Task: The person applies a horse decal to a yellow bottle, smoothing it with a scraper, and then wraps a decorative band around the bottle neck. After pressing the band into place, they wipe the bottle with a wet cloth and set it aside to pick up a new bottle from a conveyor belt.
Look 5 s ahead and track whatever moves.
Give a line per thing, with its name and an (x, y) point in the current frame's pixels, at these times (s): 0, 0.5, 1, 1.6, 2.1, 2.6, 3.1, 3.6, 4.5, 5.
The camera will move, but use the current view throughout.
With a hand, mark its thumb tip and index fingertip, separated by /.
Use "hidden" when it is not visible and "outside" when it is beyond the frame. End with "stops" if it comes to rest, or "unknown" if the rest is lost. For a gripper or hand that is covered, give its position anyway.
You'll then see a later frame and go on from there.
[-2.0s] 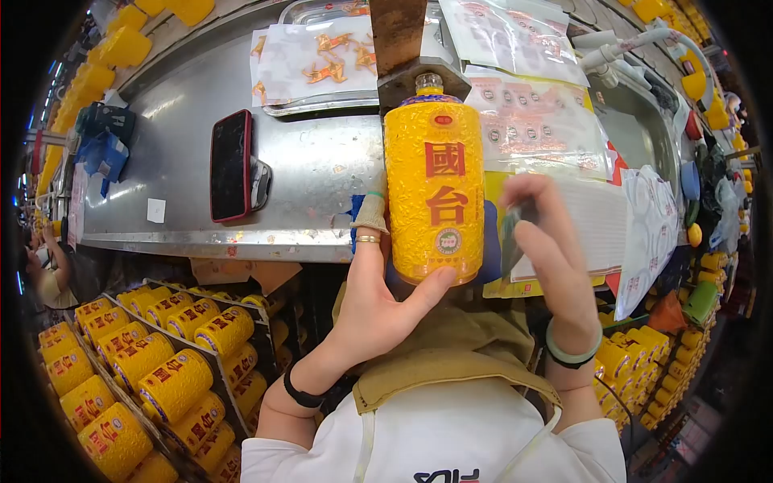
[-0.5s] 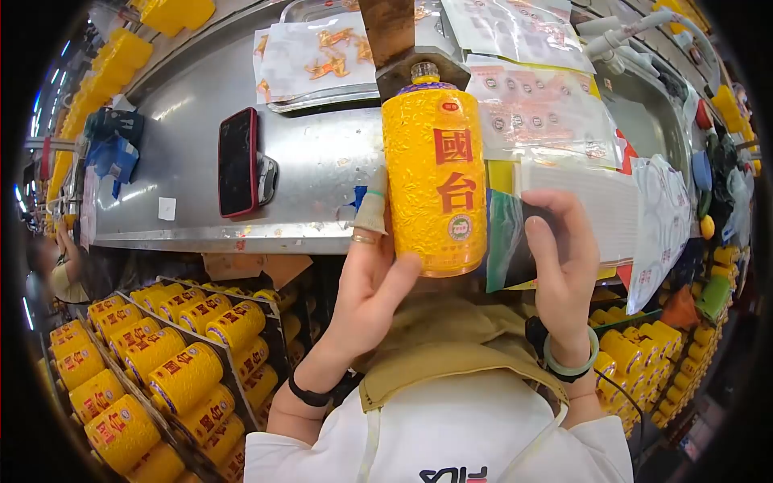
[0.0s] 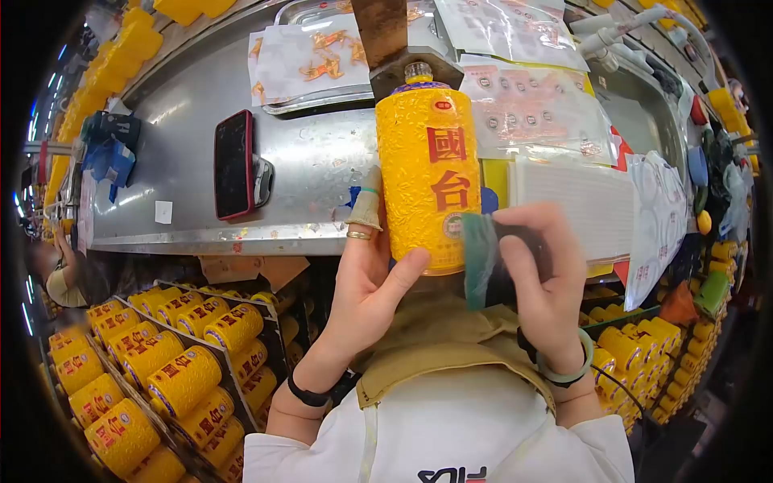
green and black scraper: (501, 260) (534, 247) (501, 263) (487, 282) (516, 240) (500, 235) (502, 233) (509, 235) (520, 232) (519, 232)
left hand: (427, 254)/(386, 170) (453, 287)/(455, 257) (432, 255)/(381, 197) (445, 256)/(402, 193) (442, 270)/(389, 183) (403, 243)/(397, 194) (436, 241)/(386, 186) (434, 266)/(400, 223) (452, 271)/(387, 173) (429, 252)/(380, 169)
right hand: (505, 240)/(500, 220) (545, 227)/(544, 207) (512, 239)/(507, 223) (494, 265)/(493, 247) (521, 219)/(504, 206) (445, 240)/(481, 213) (472, 224)/(485, 215) (467, 237)/(482, 219) (483, 231)/(489, 216) (482, 230)/(487, 217)

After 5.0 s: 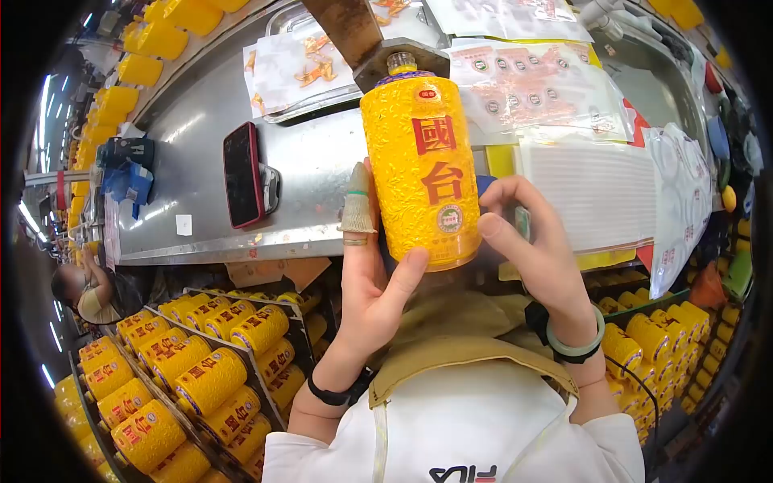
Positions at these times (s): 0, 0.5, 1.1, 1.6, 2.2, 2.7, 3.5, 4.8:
green and black scraper: (519, 223) (520, 225) (456, 191) (456, 240) (475, 215) (440, 121) (495, 259) (420, 103)
left hand: (421, 250)/(367, 169) (420, 252)/(356, 179) (450, 262)/(362, 190) (438, 252)/(357, 188) (420, 251)/(362, 196) (429, 248)/(355, 189) (428, 260)/(415, 242) (419, 249)/(376, 198)
right hand: (477, 223)/(486, 208) (481, 229)/(487, 208) (477, 202)/(451, 162) (463, 292)/(449, 283) (485, 263)/(477, 266) (461, 173)/(451, 156) (505, 242)/(519, 211) (447, 154)/(411, 145)

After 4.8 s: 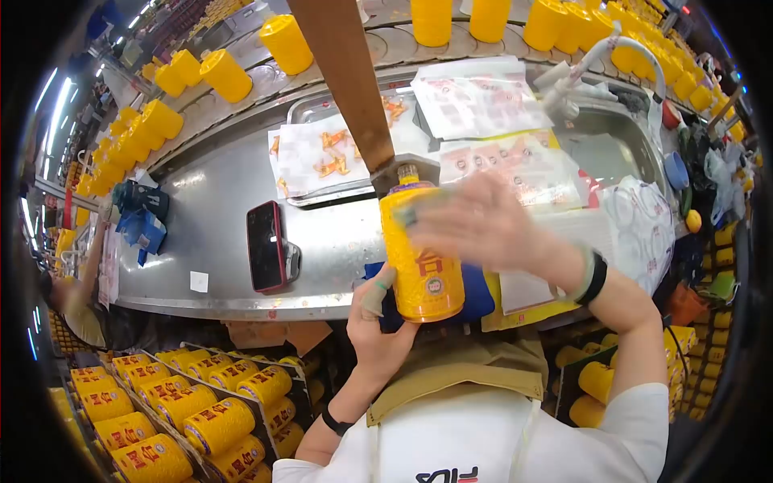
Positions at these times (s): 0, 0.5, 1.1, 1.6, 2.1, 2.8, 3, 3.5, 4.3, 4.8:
green and black scraper: (425, 209) (488, 122) (434, 129) (458, 138) (492, 152) (478, 211) (474, 222) stops
horse decal: hidden hidden hidden hidden (451, 159) (431, 235) (425, 242) stops
left hand: (420, 307)/(391, 270) (416, 313)/(418, 286) (437, 311)/(411, 269) (433, 312)/(414, 271) (441, 312)/(386, 245) (417, 233)/(396, 199) (408, 231)/(394, 201) (401, 231)/(394, 203) (415, 221)/(393, 195) (414, 219)/(392, 193)
right hand: (441, 240)/(421, 236) (494, 114)/(488, 90) (419, 133)/(423, 130) (394, 113)/(390, 111) (464, 152)/(480, 151) (449, 208)/(449, 187) (440, 223)/(437, 191) (438, 240)/(442, 194) stops

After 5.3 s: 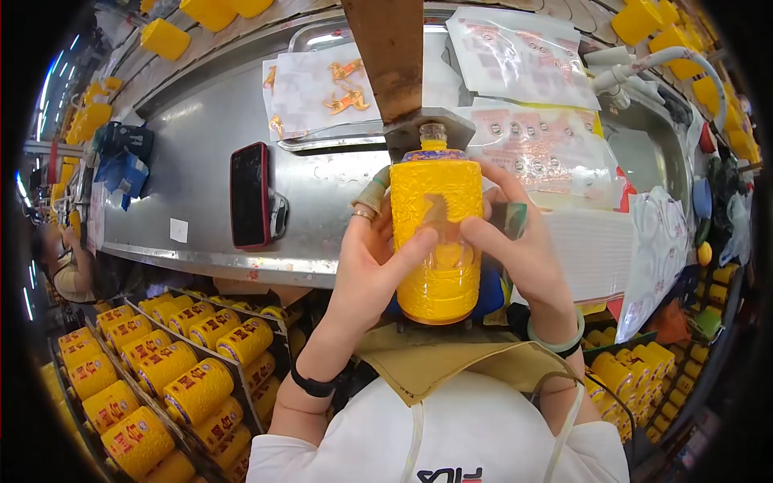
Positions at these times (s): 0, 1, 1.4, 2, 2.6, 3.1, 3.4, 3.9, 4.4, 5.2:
green and black scraper: (510, 220) (511, 219) (515, 218) (511, 221) (509, 220) (509, 220) (511, 220) (511, 220) (512, 220) (451, 164)
left hand: (433, 232)/(399, 170) (434, 231)/(402, 171) (426, 228)/(401, 172) (420, 223)/(401, 174) unknown
right hand: (458, 225)/(470, 166) (461, 226)/(472, 168) (474, 213)/(475, 165) (461, 225)/(472, 169) (459, 229)/(471, 170) (458, 227)/(472, 169) (462, 225)/(472, 167) (461, 232)/(472, 168) (462, 231)/(472, 165) (478, 172)/(439, 132)

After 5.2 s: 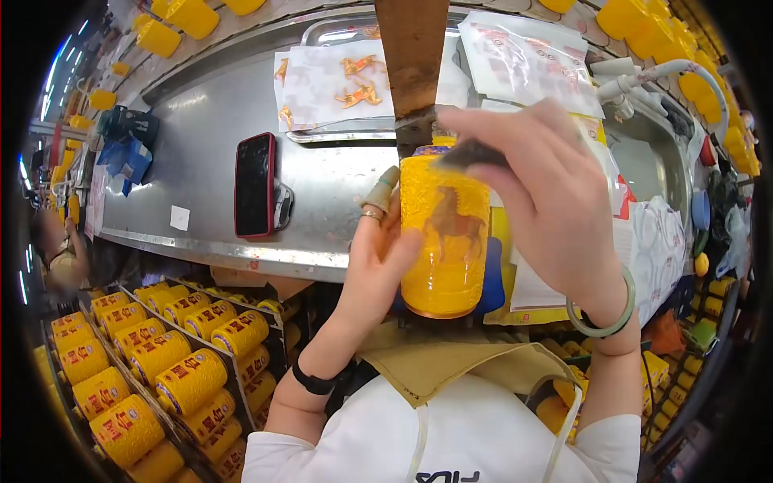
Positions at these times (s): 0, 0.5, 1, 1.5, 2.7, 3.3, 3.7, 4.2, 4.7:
green and black scraper: (466, 156) (457, 310) (525, 232) (521, 236) (506, 201) (512, 204) (506, 194) (499, 188) (443, 191)
left hand: (422, 221)/(403, 168) (422, 364)/(381, 201) (462, 308)/(424, 220) (458, 291)/(464, 230) (454, 291)/(431, 217) (457, 305)/(429, 214) (457, 238)/(417, 166) (458, 235)/(416, 157) (460, 237)/(422, 160)
right hand: (490, 167)/(458, 124) (485, 312)/(475, 306) (534, 211)/(536, 194) (536, 211)/(531, 195) (455, 211)/(484, 167) (460, 220)/(484, 172) (455, 206)/(480, 158) (453, 206)/(476, 142) (465, 188)/(437, 152)

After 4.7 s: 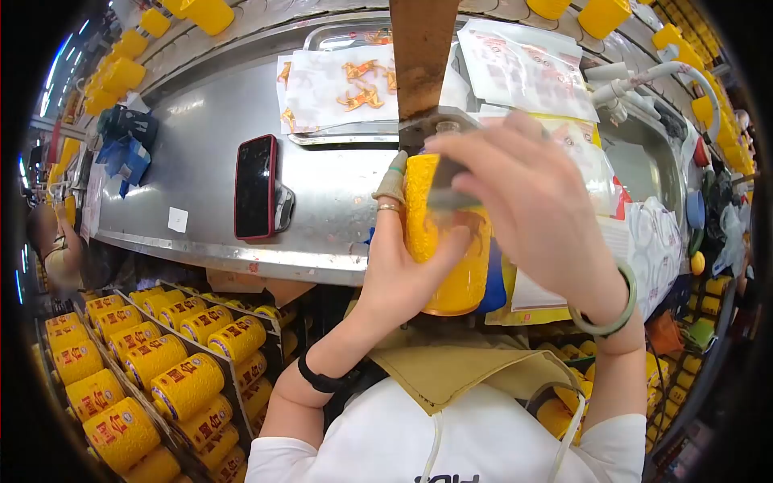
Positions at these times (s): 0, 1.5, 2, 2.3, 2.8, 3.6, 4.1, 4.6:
green and black scraper: (451, 185) (519, 234) (538, 200) (495, 162) (479, 170) (504, 243) (498, 245) (496, 251)
left hand: (465, 233)/(426, 159) (452, 289)/(443, 225) (455, 292)/(419, 211) (454, 298)/(413, 213) (449, 298)/(405, 210) (478, 310)/(463, 242) (479, 310)/(465, 243) (469, 292)/(435, 223)
right hand: (471, 183)/(445, 147) (527, 221)/(526, 198) (537, 193)/(542, 164) (500, 166)/(500, 133) (502, 199)/(491, 188) (520, 233)/(520, 206) (508, 231)/(500, 209) (509, 230)/(498, 212)

